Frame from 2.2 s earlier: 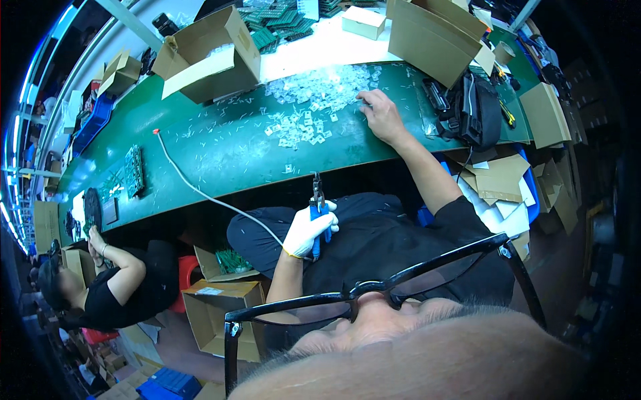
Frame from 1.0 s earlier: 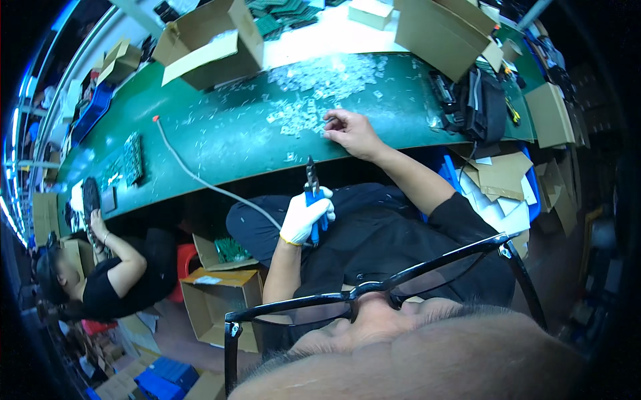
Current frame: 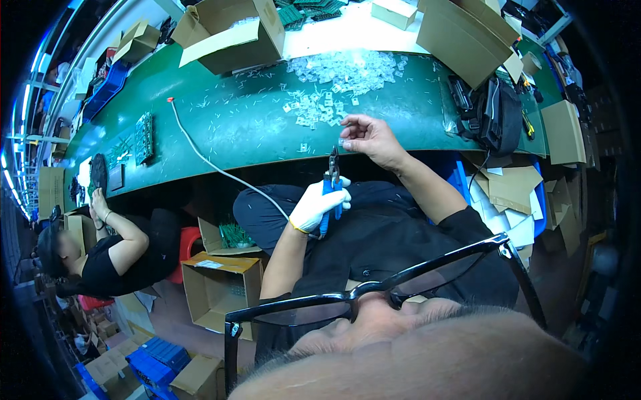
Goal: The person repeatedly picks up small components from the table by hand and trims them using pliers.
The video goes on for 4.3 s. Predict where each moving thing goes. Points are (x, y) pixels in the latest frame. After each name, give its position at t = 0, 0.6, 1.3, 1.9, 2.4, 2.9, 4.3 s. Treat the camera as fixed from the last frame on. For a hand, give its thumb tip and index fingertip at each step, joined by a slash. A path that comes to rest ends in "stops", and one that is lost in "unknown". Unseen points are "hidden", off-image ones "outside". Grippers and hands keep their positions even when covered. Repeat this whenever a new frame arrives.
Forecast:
blue-handled cutting pliers: (334, 180) (333, 184) (328, 192) (332, 192) (333, 191) (333, 192) (332, 185)
small clear plastic component: (342, 143) (340, 150) (368, 148) (336, 112) hidden hidden hidden
small clear plastic component: hidden hidden hidden hidden (356, 100) (359, 104) (355, 125)
left hand: (342, 193)/(346, 183) (343, 198)/(346, 189) (341, 206)/(341, 199) (345, 205)/(346, 197) (345, 204)/(346, 196) (344, 205)/(345, 197) (342, 198)/(346, 189)
right hand: (345, 145)/(340, 123) (344, 156)/(337, 124) (377, 153)/(362, 137) (337, 117)/(339, 105) (359, 106)/(357, 100) (361, 108)/(360, 98) (357, 129)/(354, 103)

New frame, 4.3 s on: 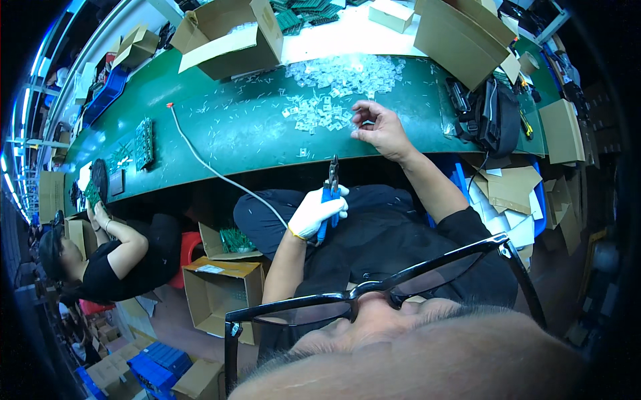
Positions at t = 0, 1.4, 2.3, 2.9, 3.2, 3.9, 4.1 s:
blue-handled cutting pliers: (332, 189) (333, 195) (331, 196) (329, 182) (329, 184) (337, 199) (340, 203)
small clear plastic component: (354, 129) (338, 126) hidden hidden hidden hidden hidden
small clear plastic component: hidden hidden (372, 101) (334, 148) (332, 151) (339, 138) (342, 122)
left hand: (342, 202)/(345, 193) (344, 209)/(345, 203) (342, 209)/(345, 202) (338, 195)/(344, 185) (339, 197)/(344, 188) (347, 217)/(346, 208) (349, 222)/(345, 209)
right hand: (355, 133)/(352, 107) (342, 132)/(338, 114) (376, 105)/(374, 95) (339, 145)/(336, 141) (336, 148)/(335, 148) (341, 139)/(342, 138) (343, 127)/(344, 117)

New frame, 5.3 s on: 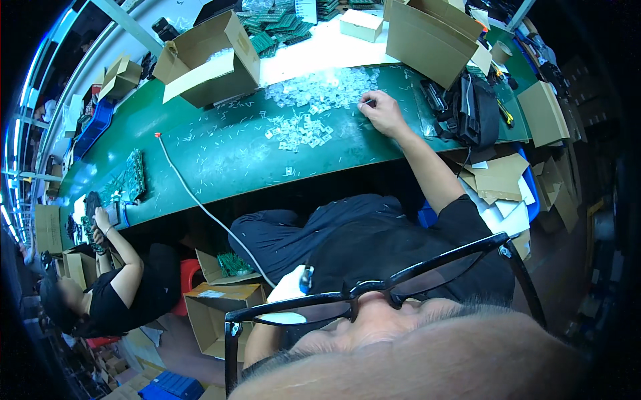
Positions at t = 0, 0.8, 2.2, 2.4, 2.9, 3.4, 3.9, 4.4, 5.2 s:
blue-handled cutting pliers: (306, 280) (311, 206) (321, 207) (318, 208) (320, 210) (319, 202) (319, 201) (319, 200) (317, 205)
small clear plastic component: (361, 102) (324, 156) (321, 139) hidden hidden hidden hidden hidden hidden
small clear plastic component: hidden hidden hidden hidden (357, 98) (324, 158) (324, 160) (319, 166) (322, 158)
left hand: (313, 283)/(312, 271) (330, 218)/(324, 199) (336, 216)/(335, 209) (333, 218)/(332, 209) (334, 219)/(334, 210) (334, 215)/(333, 201) (333, 212)/(333, 200) (333, 211)/(334, 201) (331, 213)/(332, 206)
right hand: (360, 105)/(362, 102) (327, 156)/(325, 151) (322, 142)/(318, 131) (343, 120)/(337, 107) (357, 101)/(355, 96) (327, 157)/(320, 151) (325, 159)/(318, 149) (322, 165)/(319, 160) (323, 160)/(323, 156)

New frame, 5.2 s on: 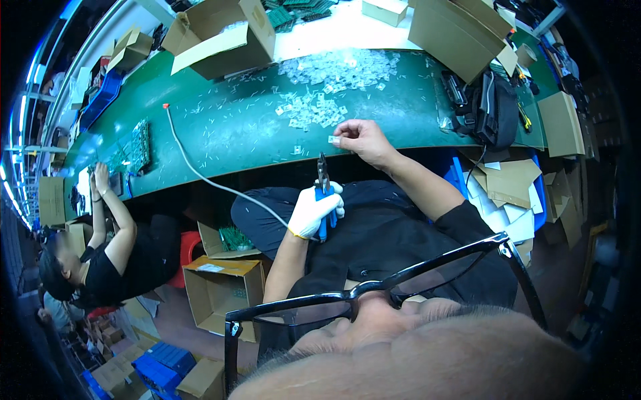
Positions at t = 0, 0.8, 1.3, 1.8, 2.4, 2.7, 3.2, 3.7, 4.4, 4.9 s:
small clear plastic component: hidden (375, 88) (333, 146) (330, 151) (328, 150) (328, 151) (328, 135) hidden hidden hidden
small clear plastic component: hidden hidden hidden hidden hidden hidden hidden (353, 84) (337, 143) (331, 153)
right hand: (334, 142)/(334, 138) (380, 93)/(376, 84) (337, 146)/(333, 142) (334, 152)/(333, 147) (332, 150)/(332, 145) (333, 152)/(333, 148) (332, 138)/(332, 134) (361, 86)/(353, 80) (341, 145)/(332, 135) (334, 154)/(333, 144)

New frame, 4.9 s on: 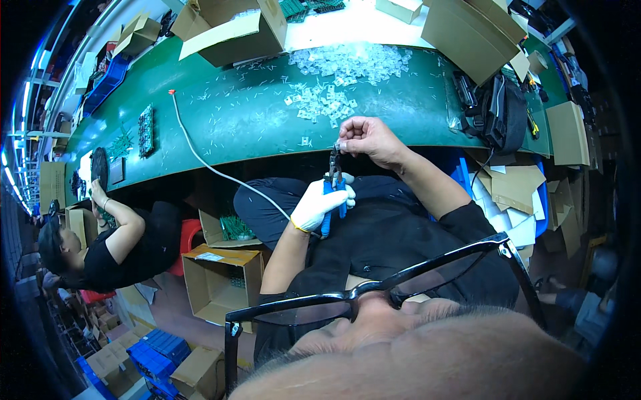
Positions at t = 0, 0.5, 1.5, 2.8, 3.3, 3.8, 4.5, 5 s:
blue-handled cutting pliers: (335, 179) (333, 180) (328, 182) (330, 182) (313, 191) (333, 180) (330, 180) (328, 184)
small clear plastic component: hidden hidden hidden (374, 70) (361, 118) (338, 147) (338, 147) (343, 101)
left hand: (345, 192)/(350, 179) (345, 191)/(348, 180) (341, 193)/(346, 186) (341, 193)/(347, 184) (314, 210)/(339, 189) (341, 201)/(348, 178) (343, 193)/(344, 188) (339, 198)/(345, 190)
right hand: (342, 146)/(341, 137) (339, 148)/(338, 140) (354, 89)/(343, 79) (379, 79)/(373, 69) (362, 122)/(361, 111) (343, 147)/(339, 129) (344, 147)/(340, 131) (347, 106)/(343, 92)

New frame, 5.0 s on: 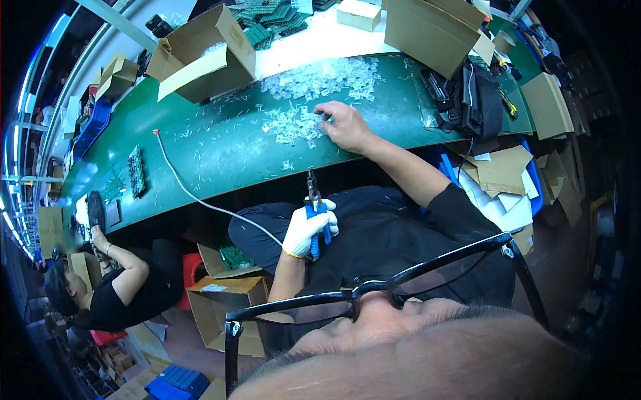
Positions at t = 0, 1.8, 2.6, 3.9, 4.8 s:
small clear plastic component: hidden hidden hidden (361, 98) (320, 158)
left hand: (327, 214)/(332, 206) (328, 211)/(335, 199) (327, 204)/(331, 198) (328, 211)/(335, 203) (330, 202)/(336, 191)
right hand: (323, 123)/(317, 111) (323, 162)/(316, 137) (321, 159)/(316, 134) (367, 102)/(363, 88) (323, 157)/(320, 152)

